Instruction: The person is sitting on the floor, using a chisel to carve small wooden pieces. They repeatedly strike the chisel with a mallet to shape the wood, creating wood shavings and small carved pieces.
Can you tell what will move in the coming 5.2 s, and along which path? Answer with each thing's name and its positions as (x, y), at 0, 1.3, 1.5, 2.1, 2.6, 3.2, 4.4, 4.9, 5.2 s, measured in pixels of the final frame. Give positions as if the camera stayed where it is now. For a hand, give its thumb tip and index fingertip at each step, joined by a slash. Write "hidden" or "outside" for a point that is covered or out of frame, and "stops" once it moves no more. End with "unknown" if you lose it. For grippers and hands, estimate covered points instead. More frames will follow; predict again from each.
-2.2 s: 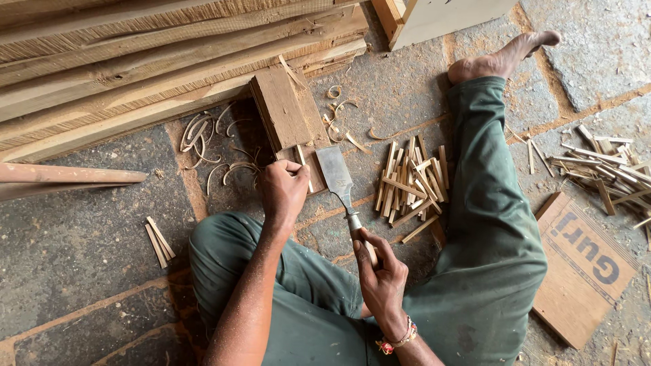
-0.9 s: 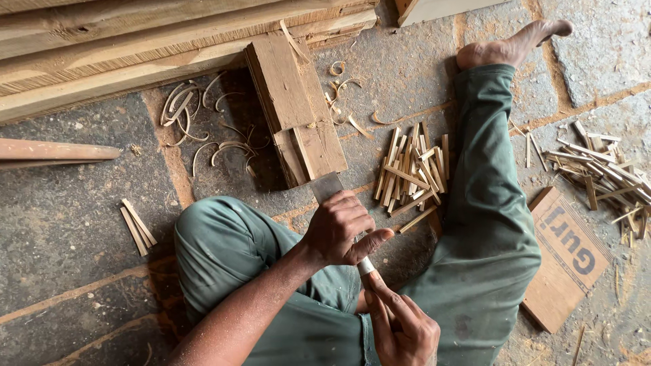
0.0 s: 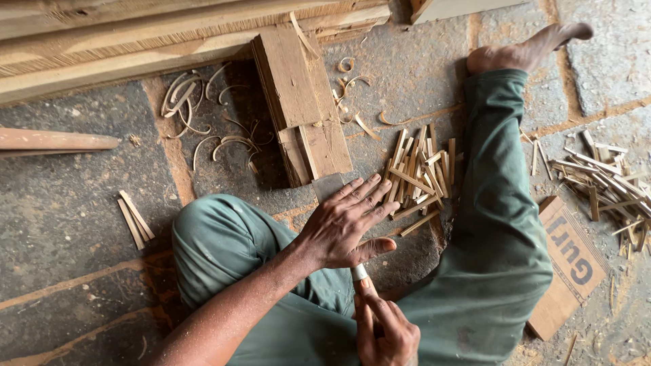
wide chisel with wooden handle: (349, 246) (364, 239) (362, 239) (354, 231) (338, 188) (374, 185) (358, 241) (357, 241) (353, 242)
left hand: (389, 249)/(392, 200) (405, 253)/(381, 235) (402, 250)/(377, 234) (397, 227)/(400, 173) (375, 159)/(375, 112) (313, 148)/(305, 152) (397, 231)/(374, 222) (394, 225)/(374, 216) (396, 229)/(391, 176)
right hand: (359, 301)/(364, 284) (383, 292)/(388, 271) (380, 293)/(385, 271) (368, 282)/(369, 270) (347, 230)/(346, 216) (382, 226)/(386, 211) (376, 294)/(383, 273) (375, 293)/(380, 270) (368, 294)/(369, 282)

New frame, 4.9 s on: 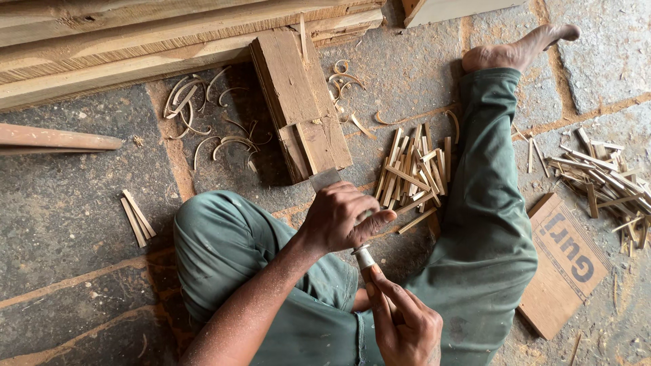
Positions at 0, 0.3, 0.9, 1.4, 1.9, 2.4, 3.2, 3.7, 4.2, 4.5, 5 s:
wide chisel with wooden handle: (354, 238) (350, 239) (331, 187) (327, 188) (328, 187) (363, 221) (351, 238) (342, 212) (331, 183) (343, 184) (348, 187)
left hand: (390, 221)/(371, 213) (392, 225)/(387, 175) (367, 163)/(364, 112) (295, 125)/(285, 112) (260, 96)/(266, 96) (393, 223)/(380, 198) (393, 233)/(394, 188) (364, 175)/(381, 156) (363, 164)/(369, 117) (299, 151)/(292, 147) (303, 142)/(296, 142)
right hand: (373, 289)/(377, 266) (366, 291)/(367, 279) (341, 227)/(344, 223) (337, 225)/(340, 220) (339, 224)/(340, 215) (381, 269)/(384, 251) (367, 289)/(369, 274) (354, 251)/(355, 241) (339, 223)/(339, 221) (359, 217)/(361, 202) (357, 226)/(362, 213)

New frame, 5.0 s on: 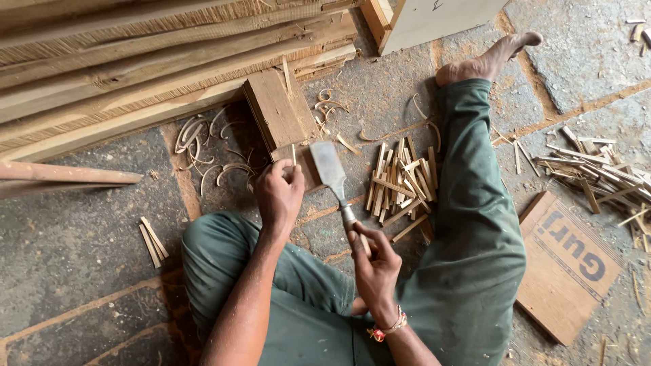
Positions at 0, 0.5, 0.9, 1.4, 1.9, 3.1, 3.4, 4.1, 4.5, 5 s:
wide chisel with wooden handle: (342, 201) (338, 204) (337, 205) (338, 204) (339, 203) (348, 247) (345, 248) (328, 202) (349, 197) (344, 204)
left hand: (297, 164)/(291, 165) (307, 175)/(299, 170) (301, 172)/(300, 168) (295, 167)/(286, 162) (299, 161)/(292, 162) (375, 233)/(374, 207) (374, 231)/(374, 190) (354, 176)/(354, 134) (232, 159)/(210, 150) (296, 166)/(293, 170)
right hand: (353, 238)/(357, 225) (346, 237)/(349, 227) (346, 237)/(350, 227) (347, 238)/(351, 228) (348, 238)/(352, 229) (370, 293)/(370, 278) (362, 296)/(364, 283) (340, 236)/(338, 228) (361, 231)/(365, 216) (356, 238)/(360, 226)

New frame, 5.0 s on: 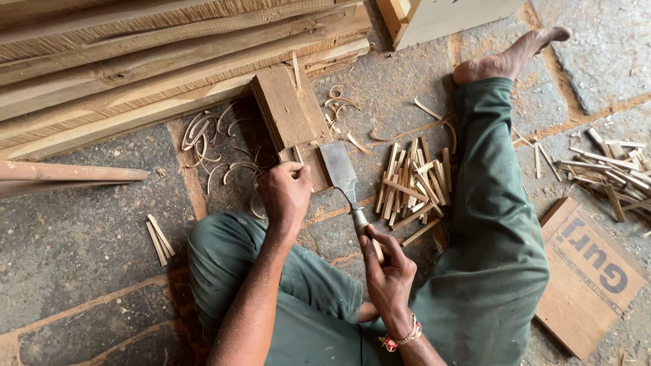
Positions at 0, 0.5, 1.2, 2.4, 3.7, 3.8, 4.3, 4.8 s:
wide chisel with wooden handle: (354, 205) (354, 206) (356, 233) (344, 235) (330, 202) (336, 202) (346, 204) (344, 200)
left hand: (305, 165)/(302, 169) (303, 168)/(300, 172) (357, 209)/(356, 205) (380, 213)/(378, 173) (268, 138)/(258, 124) (249, 140)/(243, 133) (303, 164)/(296, 165) (306, 159)/(299, 155)
right hand: (365, 240)/(370, 228) (365, 241)/(369, 228) (377, 281)/(380, 262) (363, 285)/(362, 274) (342, 236)/(344, 227) (350, 236)/(352, 222) (354, 238)/(359, 226) (350, 233)/(357, 224)

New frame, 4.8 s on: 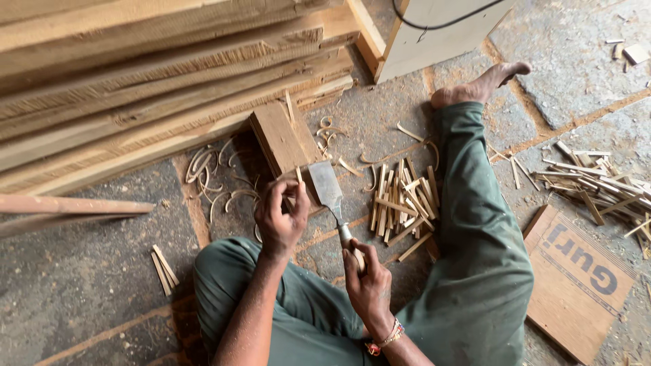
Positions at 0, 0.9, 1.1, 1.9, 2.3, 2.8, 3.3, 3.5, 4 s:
wide chisel with wooden handle: (339, 221) (341, 220) (349, 223) (347, 257) (331, 223) (361, 253) (358, 248) (350, 248) (329, 235)
thin wooden stick: (300, 181) (298, 190) (301, 199) (301, 191) (301, 191) (301, 191) (296, 180) (290, 183) (344, 232)
left hand: (301, 184)/(294, 180) (296, 183)/(291, 187) (321, 192)/(319, 188) (375, 234)/(374, 202) (359, 199)/(357, 168) (372, 215)/(364, 214) (300, 181)/(296, 181) (293, 184)/(289, 182) (349, 215)/(341, 184)
right hand: (347, 252)/(353, 243) (352, 251)/(355, 241) (361, 259)/(365, 242) (364, 297)/(363, 282) (349, 259)/(348, 246) (384, 296)/(387, 277) (370, 284)/(376, 270) (361, 282)/(366, 267) (437, 132)/(444, 118)

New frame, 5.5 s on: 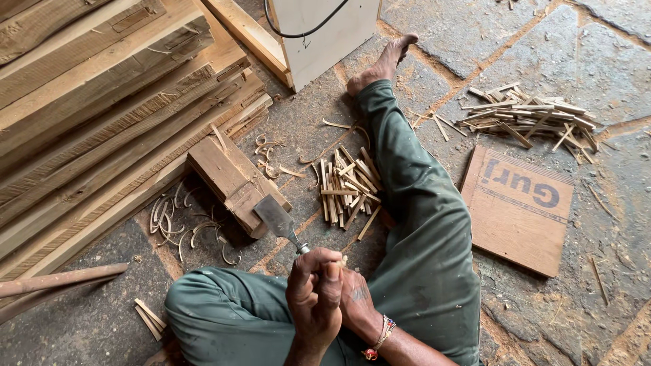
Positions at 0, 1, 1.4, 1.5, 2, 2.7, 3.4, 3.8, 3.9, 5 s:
wide chisel with wooden handle: (296, 241) (298, 248) (297, 246) (297, 246) (305, 242) (294, 247) (292, 253) (294, 250) (294, 251) (309, 235)
thin wooden stick: (342, 263) (337, 266) (323, 281) (318, 280) (136, 323) (143, 325) stops
thin wooden stick: hidden hidden hidden hidden hidden hidden (347, 193) (338, 215) (336, 216) (250, 207)
left hand: (335, 268)/(333, 253) (324, 259)/(340, 242) (345, 271)/(332, 261) (342, 270)/(331, 260) (120, 291)/(115, 294) (210, 238)/(201, 233) (345, 197)/(346, 191) (324, 210)/(330, 199) (323, 210)/(329, 201) (254, 217)/(258, 210)
right hand: (321, 279)/(324, 281) (322, 291)/(330, 281) (316, 287)/(322, 277) (315, 287)/(319, 274) (317, 277)/(325, 251) (312, 287)/(316, 259) (307, 290)/(311, 264) (308, 284)/(316, 260) (309, 284)/(316, 258) (318, 266)/(325, 246)

